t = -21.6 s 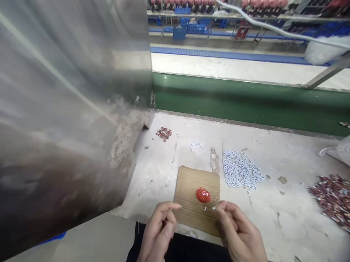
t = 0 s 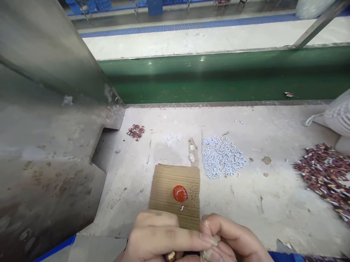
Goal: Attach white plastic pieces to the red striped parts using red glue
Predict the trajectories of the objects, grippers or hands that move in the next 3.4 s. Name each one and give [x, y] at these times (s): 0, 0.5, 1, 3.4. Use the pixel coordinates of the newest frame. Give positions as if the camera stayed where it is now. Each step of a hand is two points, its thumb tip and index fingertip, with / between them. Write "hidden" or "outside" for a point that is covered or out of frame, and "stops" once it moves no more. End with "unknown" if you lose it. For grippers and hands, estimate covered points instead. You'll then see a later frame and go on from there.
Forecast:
red striped part: [171, 256] [165, 249] [146, 228] [185, 250]
left hand: outside/[213, 245] outside/[198, 256] [165, 230]/[170, 214] outside/[193, 253]

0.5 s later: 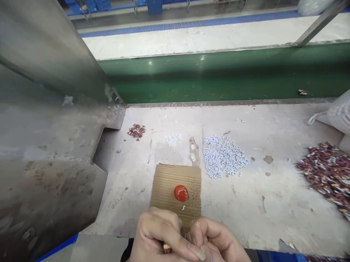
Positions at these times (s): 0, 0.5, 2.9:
red striped part: [167, 249] [148, 227] [187, 250]
left hand: outside/[200, 256] [166, 229]/[172, 213] outside/[195, 253]

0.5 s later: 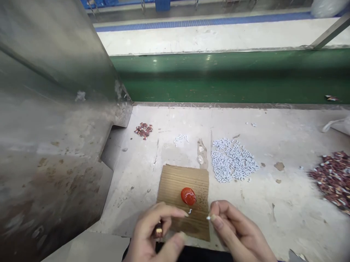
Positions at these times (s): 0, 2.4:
red striped part: [159, 231] [203, 259]
left hand: [178, 235]/[182, 217] outside

